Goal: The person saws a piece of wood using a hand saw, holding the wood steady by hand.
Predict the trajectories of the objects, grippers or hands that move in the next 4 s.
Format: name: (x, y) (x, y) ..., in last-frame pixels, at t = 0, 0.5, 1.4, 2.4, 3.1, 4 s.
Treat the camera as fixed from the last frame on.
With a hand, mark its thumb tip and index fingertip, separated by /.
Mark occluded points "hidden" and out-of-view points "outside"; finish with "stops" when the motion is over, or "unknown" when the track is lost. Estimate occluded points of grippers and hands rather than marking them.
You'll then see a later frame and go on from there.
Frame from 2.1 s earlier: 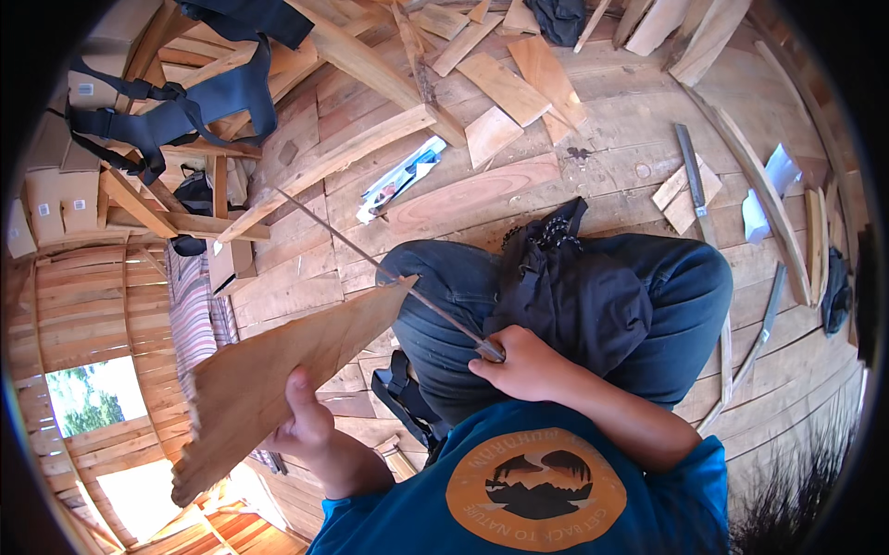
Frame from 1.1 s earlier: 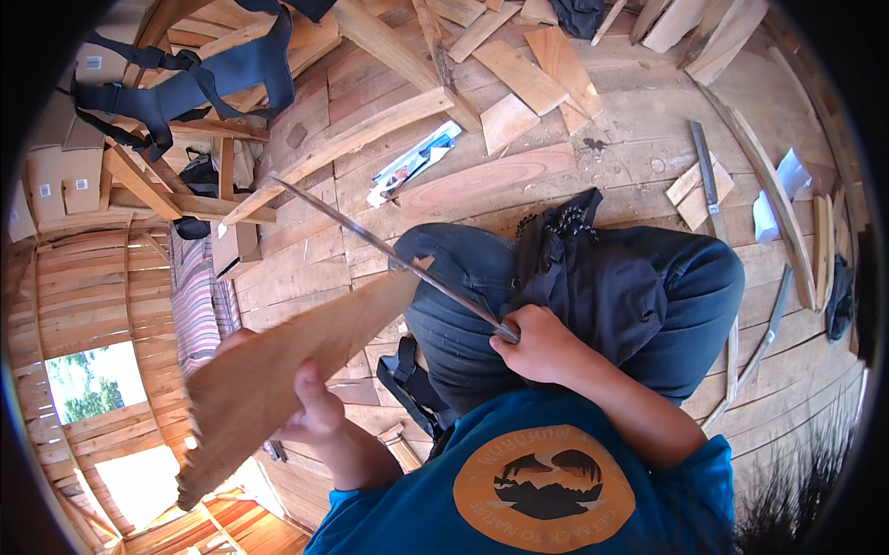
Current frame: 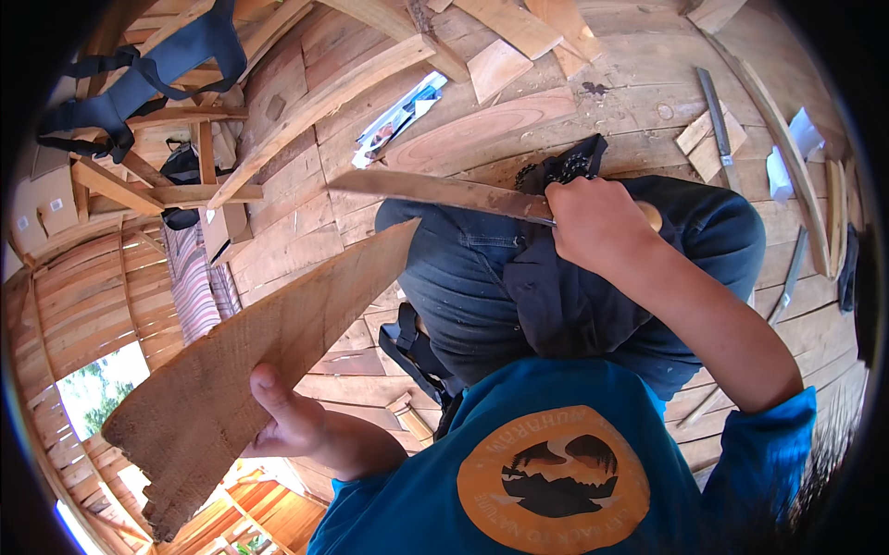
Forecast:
tapered wooden board: (253, 355) (259, 361) (268, 383) (271, 392) (261, 394) (257, 385)
long machete blade: (479, 198) (464, 182) (310, 287) (309, 281) (291, 301) (319, 293)
left hand: (242, 380)/(174, 395) (244, 395)/(188, 383) (251, 408)/(197, 429) (274, 392)/(209, 411) (264, 402)/(207, 415) (247, 401)/(207, 405)
right hand: (556, 225)/(561, 218) (539, 314)/(565, 321) (419, 339)/(455, 360) (425, 343)/(461, 351) (403, 377)/(445, 383) (428, 357)/(468, 359)

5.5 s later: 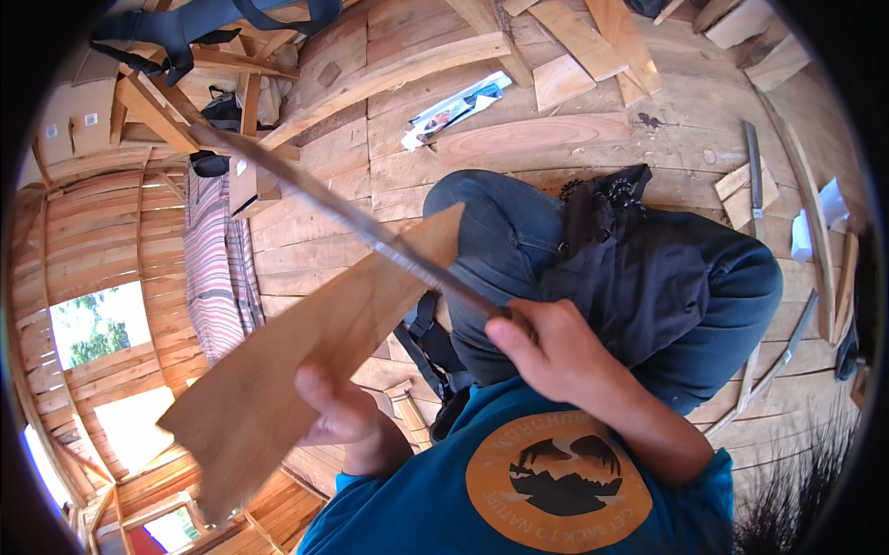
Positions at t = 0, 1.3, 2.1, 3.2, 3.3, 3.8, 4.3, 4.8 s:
tapered wooden board: (296, 355) (308, 364) (271, 307) (254, 298) (254, 290) (257, 312) stops
long machete blade: (382, 237) (391, 216) (505, 158) (412, 200) (408, 205) (388, 217) (406, 208) (415, 186)
left hand: (299, 368)/(219, 375) (330, 342)/(269, 335) (299, 309)/(241, 304) (288, 286)/(220, 285) (289, 281)/(225, 282) (270, 303)/(228, 301) (270, 298)/(222, 295) (265, 303)/(221, 302)
right hand: (478, 342)/(509, 347) (502, 321)/(529, 331) (581, 269)/(592, 300) (505, 304)/(533, 321) (496, 299)/(530, 307) (494, 294)/(540, 290) (502, 291)/(545, 314) (517, 252)/(573, 240)

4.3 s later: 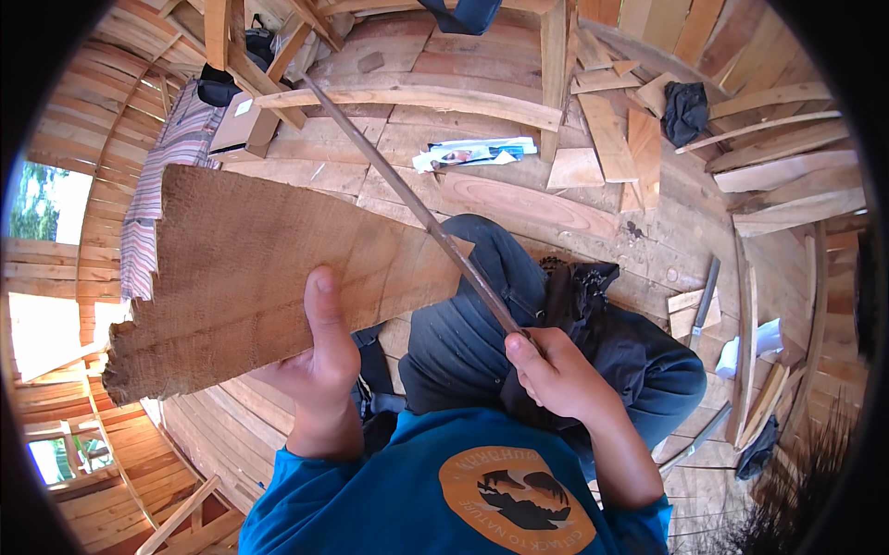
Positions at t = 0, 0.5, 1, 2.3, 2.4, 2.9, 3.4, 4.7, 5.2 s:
tapered wooden board: (282, 275) (277, 273) (283, 280) (298, 285) (294, 278) (305, 275) (295, 275) (319, 248) (309, 257)
long machete blade: (436, 230) (450, 213) (440, 242) (519, 258) (533, 261) (476, 266) (463, 265) (487, 245) (451, 241)
left hand: (315, 270)/(251, 240) (297, 270)/(236, 246) (295, 279)/(217, 258) (280, 282)/(194, 263) (275, 275)/(192, 258) (302, 278)/(206, 259) (304, 275)/(208, 262) (312, 250)/(219, 223) (302, 266)/(201, 241)
right hand: (502, 336)/(523, 365) (519, 307)/(563, 312) (515, 351)/(527, 379) (568, 334)/(596, 348) (565, 353)/(587, 371) (523, 391)/(538, 407) (520, 391)/(540, 401) (554, 367)/(548, 398) (526, 351)/(528, 389)

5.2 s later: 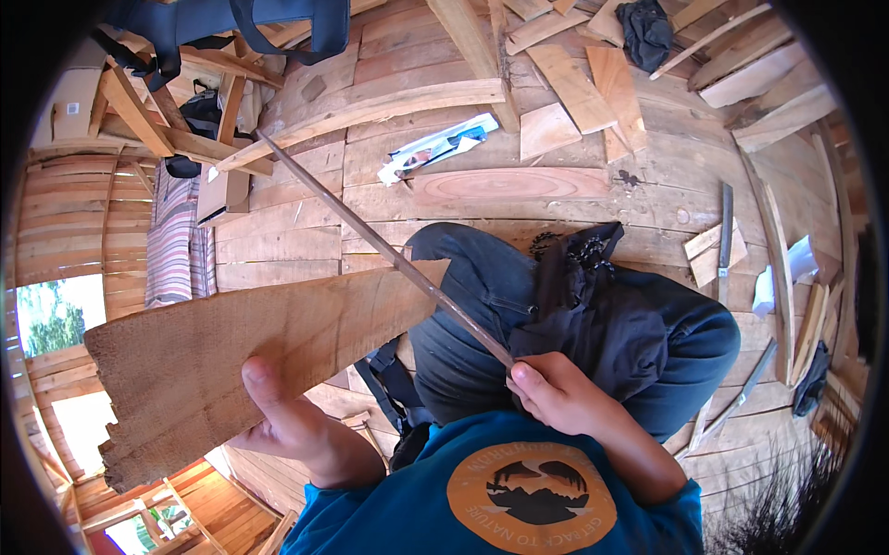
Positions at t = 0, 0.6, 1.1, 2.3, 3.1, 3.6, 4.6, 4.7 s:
tapered wooden board: (257, 350) (255, 369) (257, 364) (266, 379) (262, 376) (263, 377) (260, 371) (257, 367)
long machete blade: (408, 269) (387, 285) (373, 299) (386, 289) (390, 289) (449, 262) (471, 248) (457, 250)
left hand: (246, 366)/(174, 363) (247, 380)/(178, 378) (240, 394)/(178, 390) (239, 412)/(213, 392) (245, 410)/(184, 398) (236, 412)/(188, 394) (235, 403)/(186, 390) (233, 399)/(187, 387)
right hand: (511, 366)/(529, 398) (514, 374)/(533, 399) (490, 382)/(519, 403) (490, 352)/(533, 347) (496, 374)/(520, 394) (524, 334)/(560, 343) (544, 339)/(567, 354) (540, 356)/(561, 373)

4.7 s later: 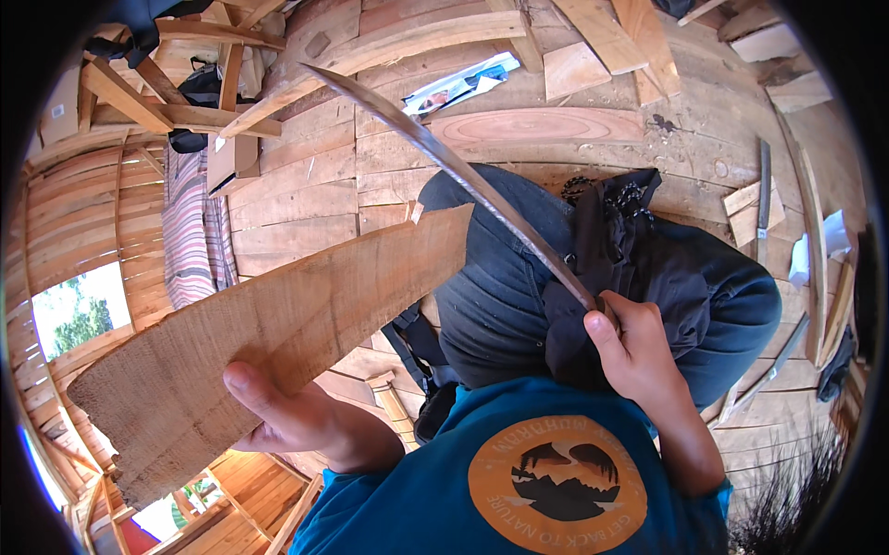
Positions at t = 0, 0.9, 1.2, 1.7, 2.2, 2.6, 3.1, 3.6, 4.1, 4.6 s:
long machete blade: (483, 191) (411, 231) (407, 238) (415, 224) (454, 192) (437, 205) (424, 226) (439, 223) (490, 183) (428, 218)
left hand: (228, 377)/(182, 366) (237, 374)/(177, 366) (235, 377)/(182, 368) (256, 377)/(187, 368) (242, 381)/(182, 382) (238, 380)/(178, 375) (230, 375)/(178, 366) (236, 364)/(177, 359) (227, 374)/(182, 363) (234, 360)/(178, 356)
right hand: (581, 314)/(602, 334) (522, 327)/(544, 352) (516, 325)/(536, 343) (525, 311)/(558, 317) (562, 250)/(618, 233) (546, 320)/(574, 339) (544, 322)/(574, 338) (546, 288)/(595, 285) (574, 302)/(597, 329) (530, 295)/(575, 295)

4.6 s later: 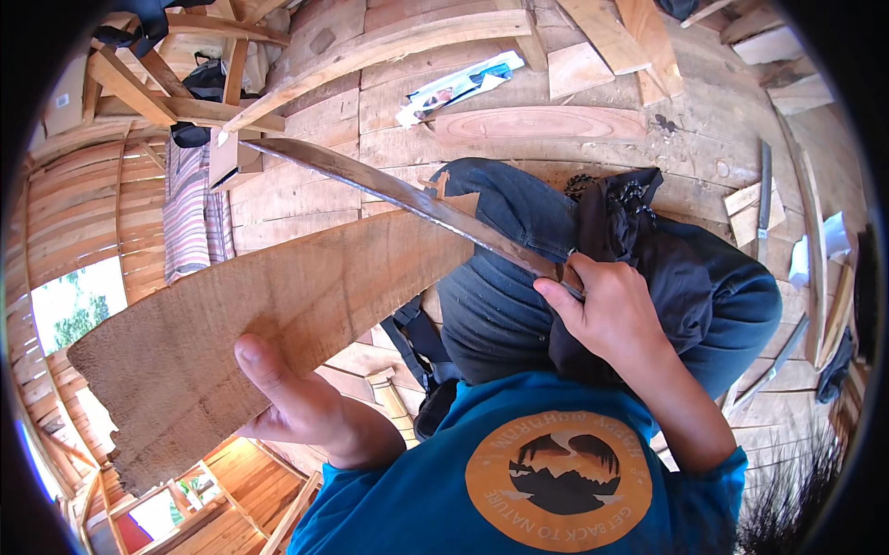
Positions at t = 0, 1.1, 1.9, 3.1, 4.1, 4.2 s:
tapered wooden board: (260, 322) (269, 360) (262, 280) outside outside outside
long machete blade: (433, 210) (480, 182) (629, 166) (725, 121) (707, 122) (709, 122)
left hand: (235, 345)/(177, 342) (259, 383)/(182, 378) (177, 335)/(136, 326) outside unknown
right hand: (534, 287)/(579, 289) (575, 249)/(628, 246) (671, 302)/(692, 324) (709, 155)/(711, 160) (687, 155)/(695, 148) (687, 153)/(692, 147)

